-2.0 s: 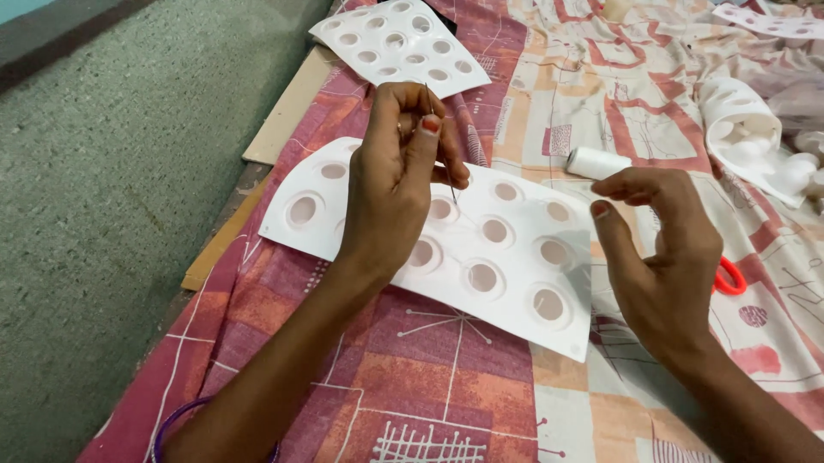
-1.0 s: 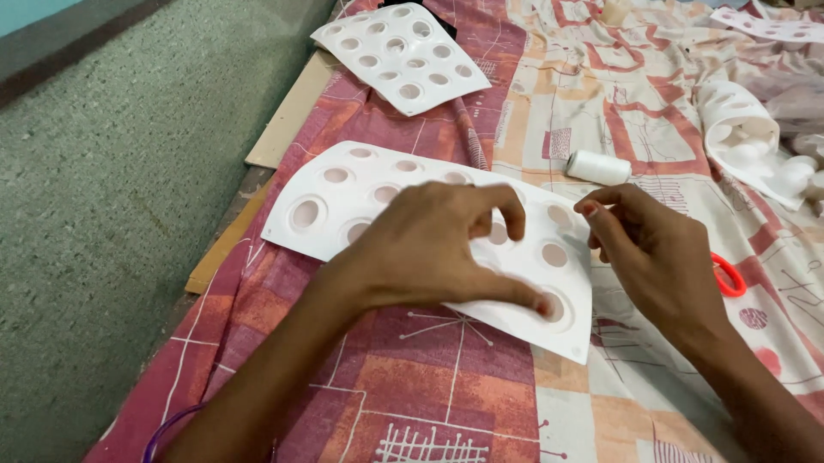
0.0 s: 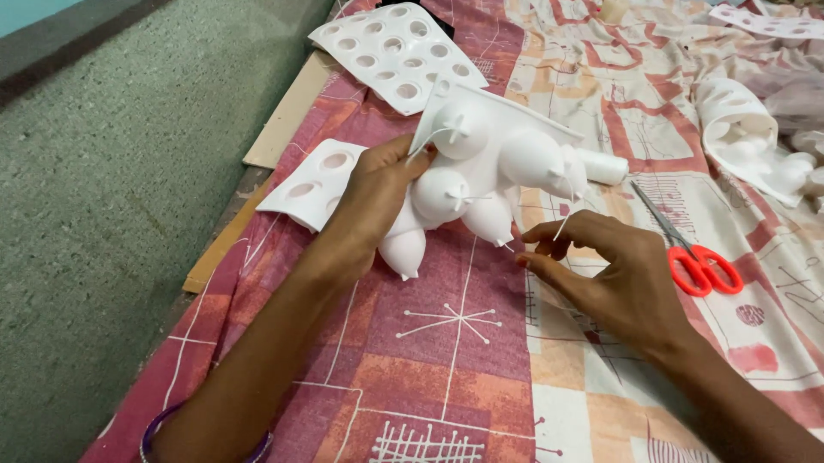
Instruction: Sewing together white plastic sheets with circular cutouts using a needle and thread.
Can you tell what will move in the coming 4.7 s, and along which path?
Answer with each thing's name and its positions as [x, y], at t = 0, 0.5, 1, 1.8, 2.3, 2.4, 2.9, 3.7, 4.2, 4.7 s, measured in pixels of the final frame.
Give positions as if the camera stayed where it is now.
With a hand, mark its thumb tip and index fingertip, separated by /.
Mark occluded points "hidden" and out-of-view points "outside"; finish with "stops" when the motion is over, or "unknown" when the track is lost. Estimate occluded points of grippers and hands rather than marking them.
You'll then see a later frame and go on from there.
white silicone mold with round cavities: [451, 174] [447, 174] [455, 167] [456, 228] [461, 176] [443, 153] [352, 176] [366, 192] [367, 208] [367, 208]
long sewing needle: hidden hidden hidden hidden hidden hidden hidden hidden [443, 148] [506, 228]
short white thread piece: [511, 248] [522, 249] [529, 249] [409, 209] stops
left hand: [434, 144]/[455, 144] [433, 145]/[455, 148] [437, 136]/[459, 137] [366, 167]/[321, 182] [348, 85]/[320, 82] [326, 52]/[299, 54] [491, 228]/[445, 173] [439, 293]/[429, 283] [440, 135]/[448, 206] [496, 235]/[501, 238]
right hand: [527, 264]/[527, 235] [537, 265]/[534, 255] [542, 267]/[539, 251] [605, 217]/[595, 206] [630, 203]/[631, 182] [603, 219]/[586, 185] [579, 236]/[579, 229] [590, 228]/[587, 222] [595, 263]/[586, 260] [549, 309]/[539, 281]

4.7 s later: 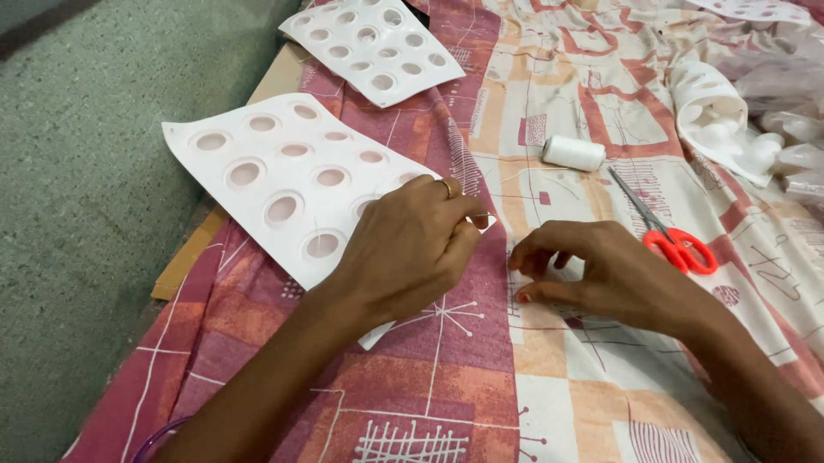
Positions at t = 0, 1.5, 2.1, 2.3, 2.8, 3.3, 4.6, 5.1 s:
long sewing needle: [476, 216] [494, 224] [496, 228] [479, 211] [472, 209] [488, 226] [497, 196] [510, 217]
short white thread piece: hidden [525, 244] [519, 254] [515, 249] [504, 257] [526, 276] [526, 282] [542, 241]
left hand: [466, 223]/[472, 227] [506, 227]/[512, 219] [508, 248]/[503, 242] [496, 229]/[494, 232] [491, 228]/[487, 230] [503, 243]/[500, 240] [495, 192]/[504, 185] [509, 227]/[513, 235]
right hand: [523, 297]/[514, 269] [541, 234]/[530, 246] [528, 251]/[516, 249] [537, 254]/[526, 252] [561, 222]/[552, 204] [531, 255]/[522, 238] [527, 260]/[521, 254] [559, 220]/[548, 220]

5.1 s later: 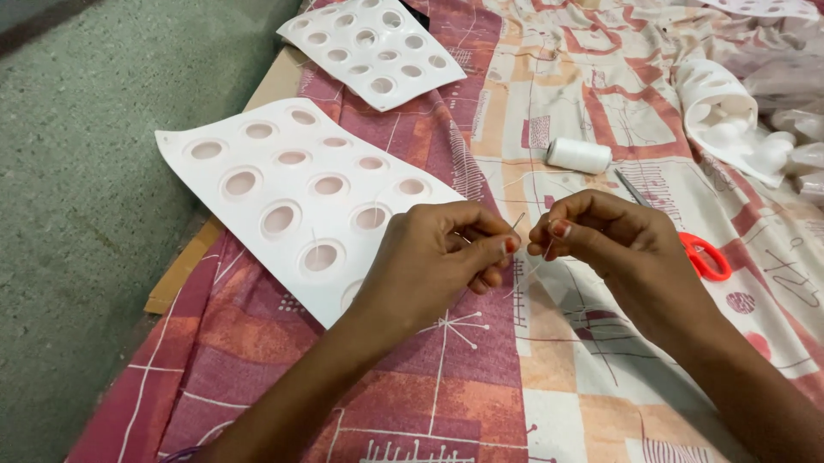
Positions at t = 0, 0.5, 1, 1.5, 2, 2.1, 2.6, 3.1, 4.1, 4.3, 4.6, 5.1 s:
white silicone mold with round cavities: [326, 208] [326, 208] [326, 208] [326, 208] [326, 208] [326, 208] [326, 208] [326, 208] [326, 208] [335, 216] [335, 223] [336, 223]
long sewing needle: [511, 231] [515, 245] [520, 245] [519, 248] [519, 250] [520, 249] [522, 257] [530, 256] [604, 192] [588, 195] [589, 200] [568, 209]
short white thread piece: [543, 255] [525, 274] [524, 278] [528, 275] [523, 276] [524, 275] [532, 271] [536, 253] [614, 210] [615, 214] [620, 213] [601, 238]
left hand: [509, 241]/[514, 249] [518, 252]/[519, 255] [520, 255]/[523, 256] [520, 257]/[522, 257] [521, 259]/[522, 260] [520, 260]/[522, 262] [526, 266]/[525, 267] [521, 267]/[524, 270] [432, 160]/[426, 156] [478, 267]/[424, 190] [445, 303]/[417, 218] [415, 183]/[404, 183]
right hand: [561, 234]/[550, 233] [553, 234]/[538, 236] [550, 240]/[533, 238] [552, 242]/[537, 243] [554, 244]/[539, 243] [552, 245]/[536, 244] [550, 251]/[536, 247] [567, 229]/[548, 232] [652, 191]/[636, 191] [647, 189]/[631, 191] [646, 194]/[634, 196] [627, 202]/[630, 198]

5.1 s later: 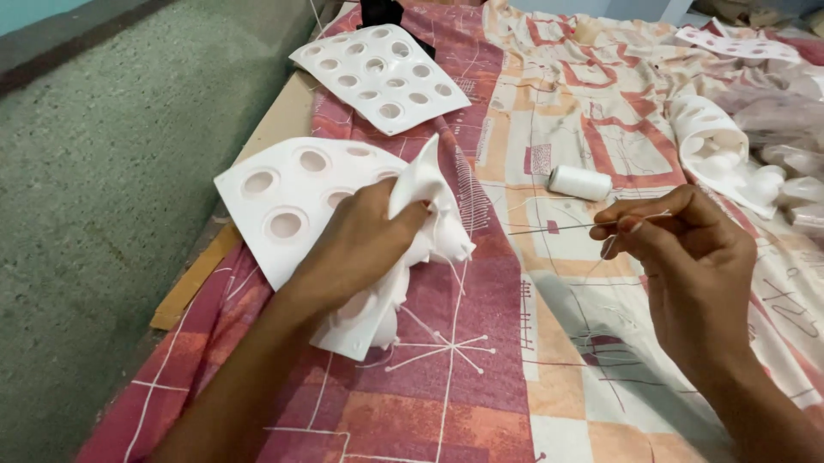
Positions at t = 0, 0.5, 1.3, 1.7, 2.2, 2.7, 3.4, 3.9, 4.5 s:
white silicone mold with round cavities: [348, 238] [343, 227] [337, 230] [333, 227] [331, 233] [334, 234] [350, 252] [364, 265] [366, 271]
long sewing needle: [573, 228] [548, 257] [523, 265] [492, 264] [480, 266] [462, 263] [454, 239] [450, 223] [502, 252]
short white thread piece: [605, 257] [574, 280] [549, 293] [509, 295] [506, 293] [482, 292] hidden hidden hidden
left hand: [424, 200]/[413, 201] [419, 194]/[426, 208] [414, 203]/[420, 218] [415, 201]/[427, 211] [418, 207]/[425, 214] [429, 216]/[447, 215] [420, 224]/[428, 204] [444, 219]/[440, 212] [496, 262]/[498, 241]
right hand: [631, 222]/[633, 219] [592, 268]/[601, 259] [562, 282]/[574, 271] [523, 282]/[525, 277] [505, 285]/[503, 277] [481, 299]/[475, 277] [483, 302]/[483, 268] [564, 246]/[550, 203] [500, 270]/[497, 253]

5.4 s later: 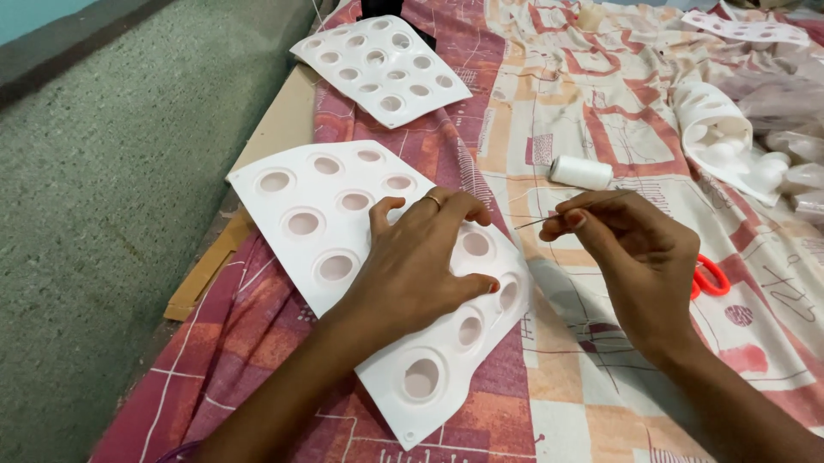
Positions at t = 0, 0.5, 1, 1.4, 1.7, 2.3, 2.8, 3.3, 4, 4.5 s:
white silicone mold with round cavities: [380, 264] [383, 266] [392, 260] [391, 259] [387, 271] [400, 265] [391, 260] [395, 270] [394, 269] [391, 263]
long sewing needle: [554, 217] [534, 285] [552, 250] [554, 248] [582, 216] [620, 205] [614, 200] [614, 204] [607, 202] [528, 240]
left hand: [490, 291]/[482, 216] [487, 325]/[484, 261] [467, 340]/[468, 315] [482, 328]/[477, 313] [468, 245]/[449, 250] [464, 250]/[466, 251] [453, 253]/[463, 247] [470, 249]/[436, 255] [396, 151]/[388, 154] [318, 154]/[294, 155]
right hand: [577, 219]/[567, 211] [555, 286]/[540, 279] [563, 251]/[548, 246] [569, 248]/[553, 246] [596, 211]/[584, 209] [621, 206]/[611, 207] [618, 200]/[603, 199] [618, 200]/[609, 201] [609, 202]/[599, 203] [531, 257]/[522, 261]

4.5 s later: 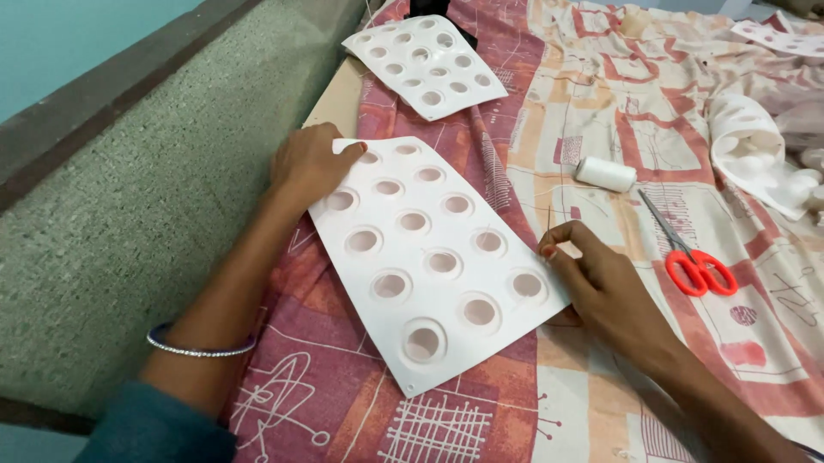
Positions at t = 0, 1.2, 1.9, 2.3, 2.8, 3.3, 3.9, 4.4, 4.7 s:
white silicone mold with round cavities: [422, 251] [457, 266] [450, 184] [424, 191] stops
long sewing needle: [550, 238] [639, 204] [598, 102] [555, 181] [546, 235] [538, 240] [540, 256] [537, 253] [547, 265]
short white thread piece: hidden hidden hidden hidden hidden hidden [596, 295] [572, 275] [556, 280]
left hand: [362, 150]/[340, 149] [469, 253]/[447, 204] [360, 124]/[338, 112] [466, 175]/[482, 183] [547, 232]/[555, 231] [531, 239]/[546, 248] [532, 256]/[549, 262] [534, 254]/[548, 261] [552, 269]/[547, 267]
right hand: [551, 253]/[543, 257] [642, 196]/[637, 208] [607, 96]/[610, 92] [567, 187]/[557, 188] [552, 260]/[566, 238] [599, 280]/[594, 264] [587, 278]/[582, 272] [585, 257]/[574, 243] [563, 275]/[569, 258]

